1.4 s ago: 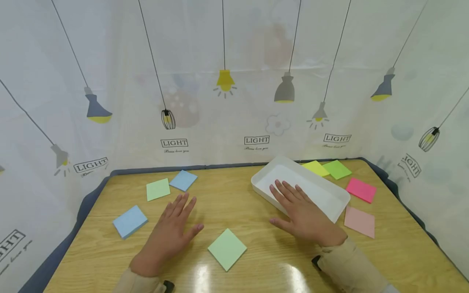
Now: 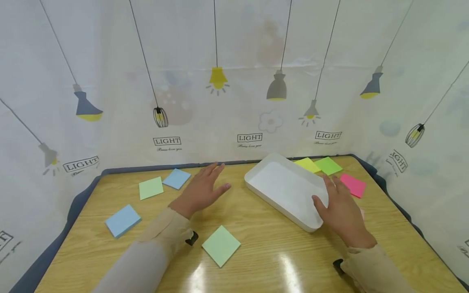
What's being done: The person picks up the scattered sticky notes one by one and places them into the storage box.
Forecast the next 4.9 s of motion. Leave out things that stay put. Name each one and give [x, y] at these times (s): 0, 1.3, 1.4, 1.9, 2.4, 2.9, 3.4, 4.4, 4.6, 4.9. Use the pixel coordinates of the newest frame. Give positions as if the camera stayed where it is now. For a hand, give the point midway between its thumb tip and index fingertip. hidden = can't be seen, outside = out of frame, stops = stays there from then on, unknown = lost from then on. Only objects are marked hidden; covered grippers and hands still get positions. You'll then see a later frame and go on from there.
white rectangular storage tray: [289, 191] [289, 191] [289, 191] [295, 189] [293, 190] [291, 192] [289, 193] [271, 194] [265, 194] [258, 194]
left hand: [228, 173] [258, 163] [258, 163] [261, 165] [257, 167] [256, 173] [253, 175] [233, 181] [228, 182] [221, 184]
right hand: [316, 184] [332, 196] [331, 196] [330, 197] [330, 197] [329, 200] [327, 200] [312, 197] [305, 195] [299, 192]

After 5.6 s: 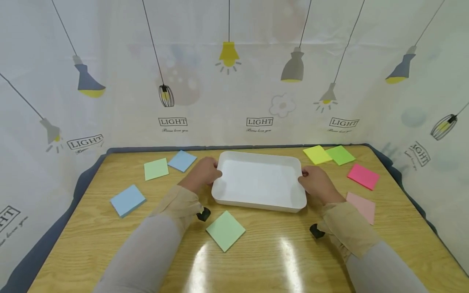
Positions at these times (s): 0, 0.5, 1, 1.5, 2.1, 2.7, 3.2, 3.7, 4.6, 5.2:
right hand: [297, 175] [292, 170] [289, 172] [290, 173] [288, 172] [300, 163] [328, 157] [348, 163] [360, 171] unknown

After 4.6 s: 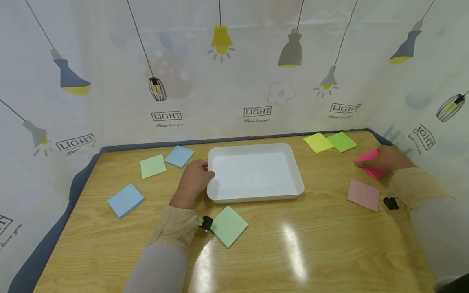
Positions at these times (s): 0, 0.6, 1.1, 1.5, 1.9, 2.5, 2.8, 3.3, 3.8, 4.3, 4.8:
hot pink sticky note pad: [371, 164] [360, 158] [350, 154] [342, 150] [316, 146] [259, 163] [245, 169] [229, 171] stops

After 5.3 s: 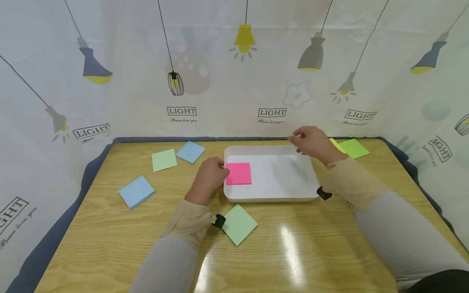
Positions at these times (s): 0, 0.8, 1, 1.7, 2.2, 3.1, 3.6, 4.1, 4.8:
bright lime green sticky note pad: [354, 148] [354, 148] [354, 148] [355, 148] [363, 156] [366, 157] [365, 158] [365, 156] [333, 143]
right hand: [288, 139] [353, 138] [351, 141] [347, 149] [356, 156] [364, 153] [363, 153] [365, 148] [334, 134]

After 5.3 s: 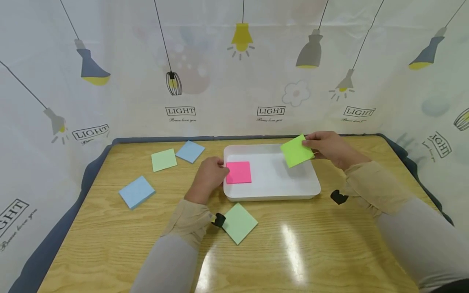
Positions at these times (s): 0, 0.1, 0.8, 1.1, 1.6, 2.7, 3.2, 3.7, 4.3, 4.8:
bright lime green sticky note pad: [298, 151] [294, 152] [254, 167] [245, 169] [240, 170] stops
right hand: [299, 143] [295, 144] [260, 161] [253, 163] [249, 164] [252, 164] [273, 159] [320, 160] [357, 180] [360, 191]

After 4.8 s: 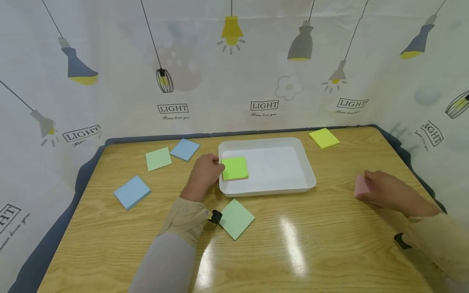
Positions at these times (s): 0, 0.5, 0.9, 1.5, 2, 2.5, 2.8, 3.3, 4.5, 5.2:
pale pink sticky note pad: [366, 189] [370, 193] [371, 194] [369, 187] [347, 161] [296, 150] [268, 157] [241, 159] [235, 169] [235, 168]
right hand: [355, 183] [357, 186] [361, 183] [363, 170] [346, 148] [299, 142] [274, 146] [248, 152] [243, 161] [260, 147]

